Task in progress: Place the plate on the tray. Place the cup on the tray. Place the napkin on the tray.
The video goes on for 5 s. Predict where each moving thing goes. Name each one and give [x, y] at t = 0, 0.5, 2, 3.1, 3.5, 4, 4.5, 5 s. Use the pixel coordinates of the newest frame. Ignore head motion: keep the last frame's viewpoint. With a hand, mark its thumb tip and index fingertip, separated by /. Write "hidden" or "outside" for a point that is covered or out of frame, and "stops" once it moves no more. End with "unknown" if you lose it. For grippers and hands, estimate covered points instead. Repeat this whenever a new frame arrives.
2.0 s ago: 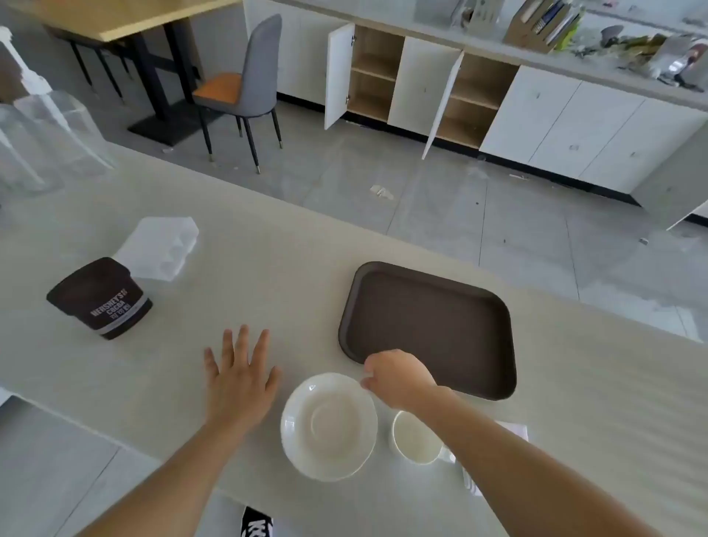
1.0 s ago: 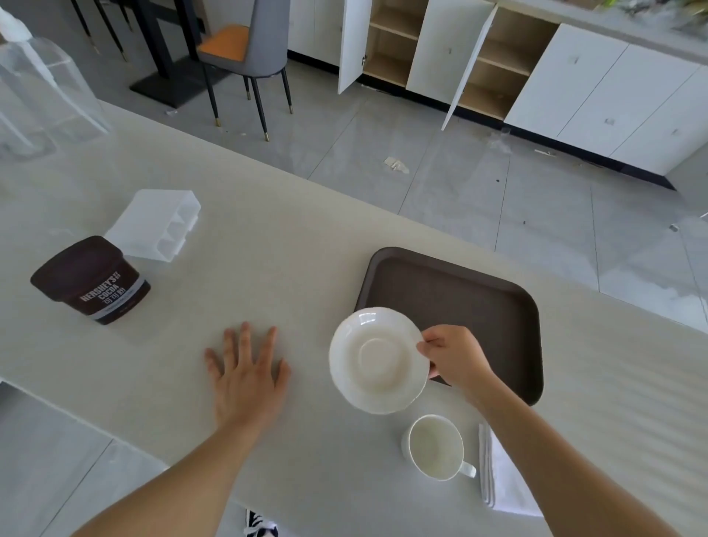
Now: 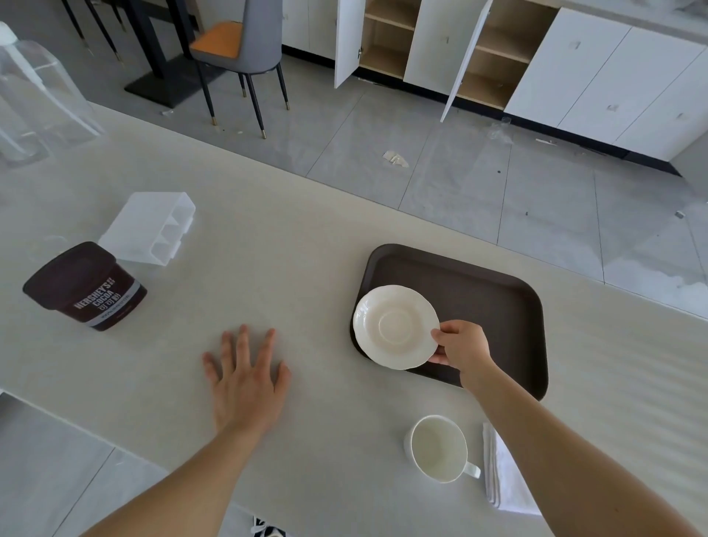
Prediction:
white cup with handle: [437, 448] [437, 448] [476, 346] [472, 339] stops
folded white napkin: [512, 472] [512, 472] [512, 472] [512, 472] [512, 472] [521, 469] [563, 413] [534, 358]
right hand: [436, 334]/[432, 333] [436, 328]/[432, 330] [509, 355]/[503, 346] [543, 394]/[540, 381] [534, 457]/[561, 456] [522, 462]/[548, 477] [570, 407]/[595, 417] [545, 361]/[573, 354]

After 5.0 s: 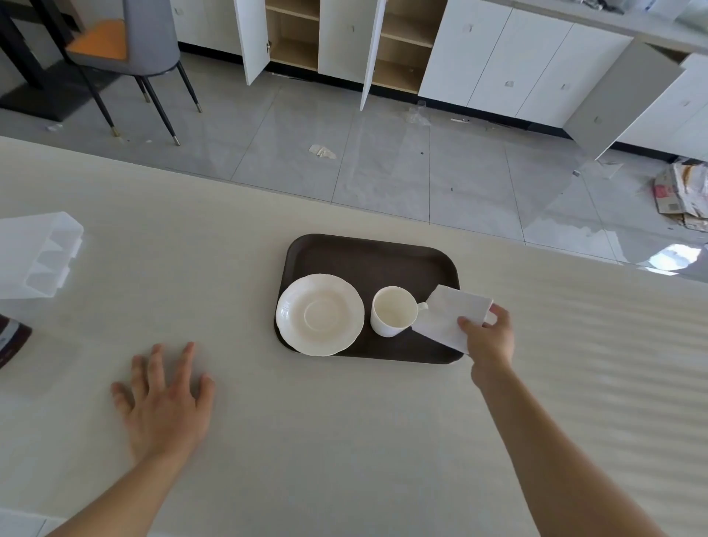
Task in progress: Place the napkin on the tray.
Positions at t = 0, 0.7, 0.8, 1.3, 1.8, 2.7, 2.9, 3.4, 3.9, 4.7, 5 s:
white saucer plate: [320, 314] [320, 314] [320, 314] [320, 314] [322, 316] [324, 281] [324, 275] [323, 265] stops
folded white napkin: [452, 319] [449, 329] [443, 330] stops
right hand: [461, 320]/[484, 308] [485, 337]/[490, 325] [476, 324]/[478, 314] [366, 261]/[361, 262] [343, 278]/[344, 283] [355, 258]/[353, 261] [358, 254]/[355, 258] [365, 253]/[358, 254] [362, 256]/[359, 254] [439, 277]/[414, 279] [415, 308]/[415, 310]

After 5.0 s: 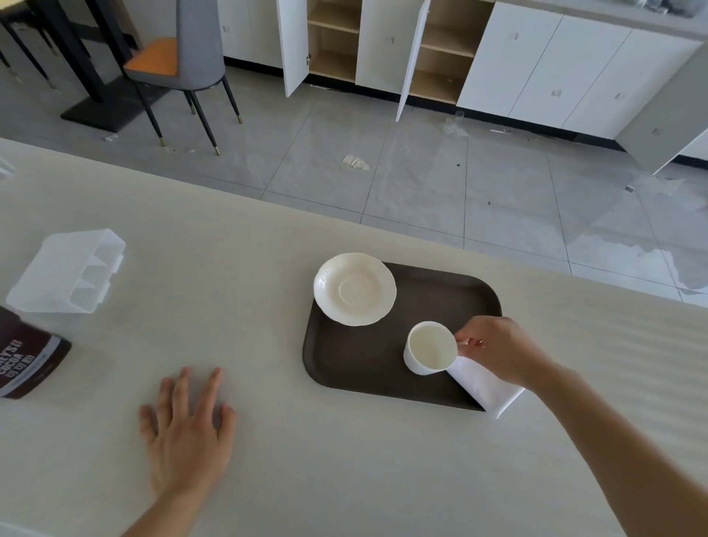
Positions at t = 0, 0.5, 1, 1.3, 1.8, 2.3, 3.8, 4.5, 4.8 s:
white cup with handle: [430, 348] [430, 329] [431, 299] [427, 292] [422, 289] stops
right hand: [454, 346]/[454, 349] [463, 332]/[457, 335] [453, 311]/[455, 319] [434, 308]/[439, 323] [416, 304]/[423, 319] [414, 304]/[421, 317] [420, 304]/[425, 320] [439, 319]/[446, 325] [519, 350]/[521, 342]

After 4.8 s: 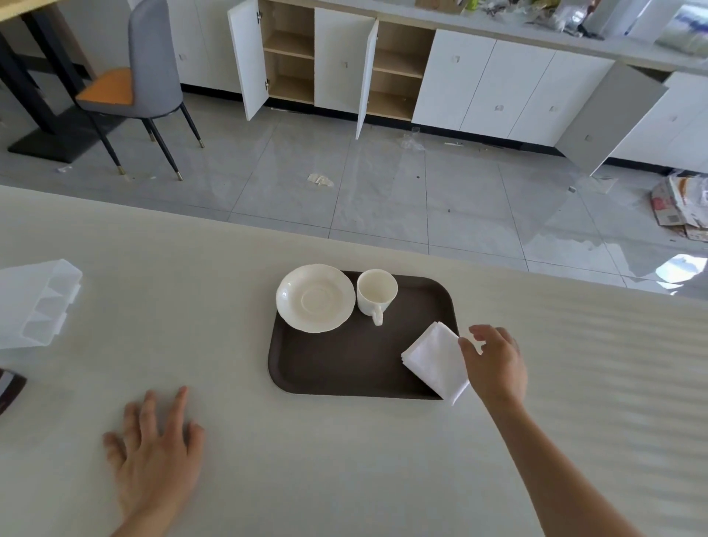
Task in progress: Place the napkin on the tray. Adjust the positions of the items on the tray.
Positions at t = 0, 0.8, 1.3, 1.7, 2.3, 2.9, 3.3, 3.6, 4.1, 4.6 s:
folded white napkin: [441, 361] [434, 351] [430, 347] [433, 347] [430, 333] [430, 311] [427, 306] [426, 304] stops
left hand: [193, 427]/[182, 394] [243, 394]/[206, 390] [335, 389]/[332, 374] [413, 381]/[405, 361] [391, 380]/[399, 375] [390, 362]/[404, 354] [394, 360]/[404, 349] [408, 346]/[409, 342] [433, 329]/[421, 292] [434, 323]/[421, 290]
right hand: [467, 339]/[469, 332] [457, 355]/[456, 355] [454, 360]/[459, 364] [449, 379]/[453, 363] [455, 370]/[450, 360] [450, 344]/[449, 341] [449, 338]/[448, 336] [447, 338]/[446, 334] [435, 319]/[435, 290] [434, 320]/[431, 289]

